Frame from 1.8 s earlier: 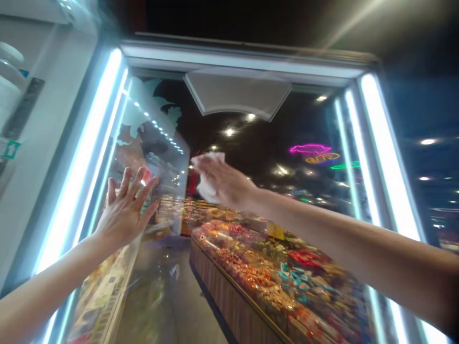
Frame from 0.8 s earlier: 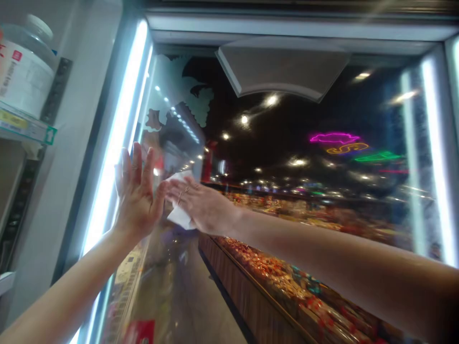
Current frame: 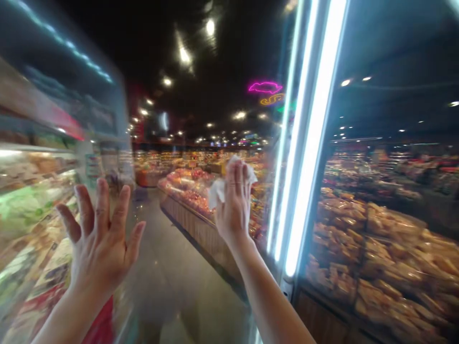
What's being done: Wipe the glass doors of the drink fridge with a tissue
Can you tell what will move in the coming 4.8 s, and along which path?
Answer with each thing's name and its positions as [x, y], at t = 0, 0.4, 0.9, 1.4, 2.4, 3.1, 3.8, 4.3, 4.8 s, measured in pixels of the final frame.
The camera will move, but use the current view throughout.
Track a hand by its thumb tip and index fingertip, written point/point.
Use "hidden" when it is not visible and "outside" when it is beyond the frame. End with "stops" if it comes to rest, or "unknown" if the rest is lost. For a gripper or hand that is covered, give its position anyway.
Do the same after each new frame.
white tissue: [231, 185] [279, 186] [286, 203] [265, 231] [98, 238] [9, 226] [177, 263] [251, 240] [278, 242]
left hand: [142, 223]/[130, 189] [236, 223]/[239, 195] [254, 211]/[260, 186] [230, 237]/[235, 214] [36, 272]/[2, 248] outside [149, 285]/[144, 263] [232, 275]/[236, 256] [261, 263]/[267, 246]
right hand: [216, 199]/[227, 170] [263, 202]/[279, 180] [274, 199]/[288, 176] [255, 230]/[266, 208] [95, 256]/[80, 225] [19, 262]/outside [174, 271]/[171, 245] [243, 257]/[251, 238] [270, 253]/[277, 233]

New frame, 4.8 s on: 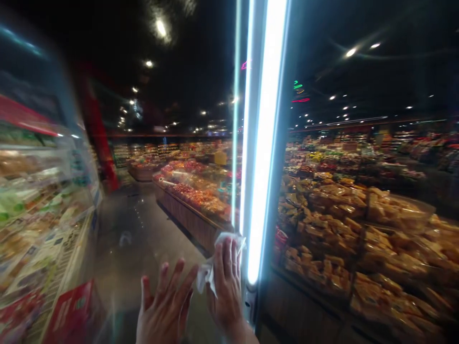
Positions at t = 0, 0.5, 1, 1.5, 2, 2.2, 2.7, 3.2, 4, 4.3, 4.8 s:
white tissue: [220, 261] [203, 288] [87, 299] outside hidden hidden outside [167, 71] hidden hidden hidden
left hand: [193, 293]/[196, 271] [172, 303]/[174, 281] outside/[0, 330] outside unknown
right hand: [211, 275]/[217, 248] [202, 281]/[205, 261] [101, 304]/[55, 293] outside unknown

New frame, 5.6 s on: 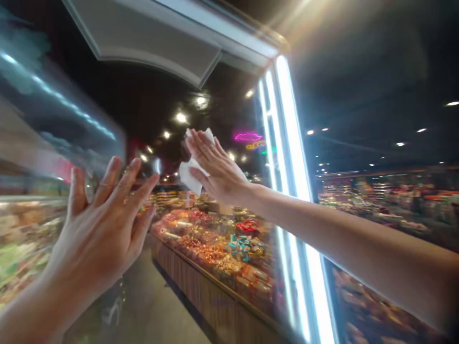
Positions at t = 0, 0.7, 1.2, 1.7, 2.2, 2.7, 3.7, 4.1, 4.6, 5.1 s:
white tissue: [198, 162] [281, 293] outside outside hidden hidden hidden hidden hidden hidden
left hand: [153, 210]/[157, 176] [246, 286]/[249, 254] outside outside unknown
right hand: [196, 156]/[193, 128] [279, 292]/[276, 261] outside outside unknown

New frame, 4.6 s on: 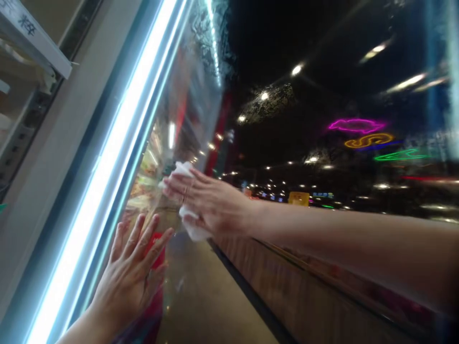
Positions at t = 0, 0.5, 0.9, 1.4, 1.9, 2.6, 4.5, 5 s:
white tissue: [187, 201] [178, 184] [228, 286] outside outside outside outside [420, 276]
left hand: [162, 256]/[173, 227] [150, 276]/[156, 243] [161, 324]/[166, 287] outside outside outside unknown
right hand: [184, 193]/[168, 168] [174, 196]/[156, 171] [216, 308]/[206, 270] outside outside outside outside [400, 269]/[452, 238]

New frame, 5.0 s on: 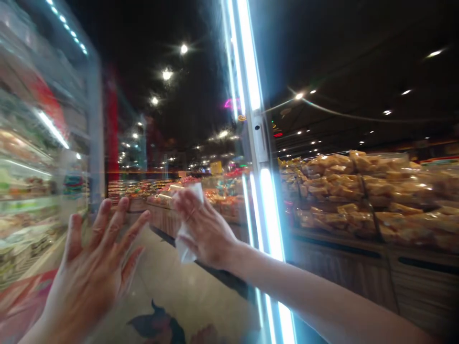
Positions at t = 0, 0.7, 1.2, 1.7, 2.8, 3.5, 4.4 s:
white tissue: [189, 222] [166, 197] outside [232, 314] outside [115, 317] outside
left hand: [151, 253]/[153, 216] [63, 286]/[59, 238] [28, 337]/[20, 290] outside/[104, 330] unknown
right hand: [190, 219]/[194, 187] [149, 211]/[154, 176] outside [218, 327]/[228, 299] outside outside/[76, 338] outside

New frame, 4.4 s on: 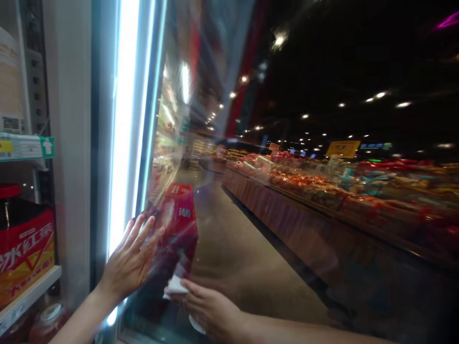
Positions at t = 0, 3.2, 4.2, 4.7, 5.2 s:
white tissue: [183, 300] hidden outside hidden hidden

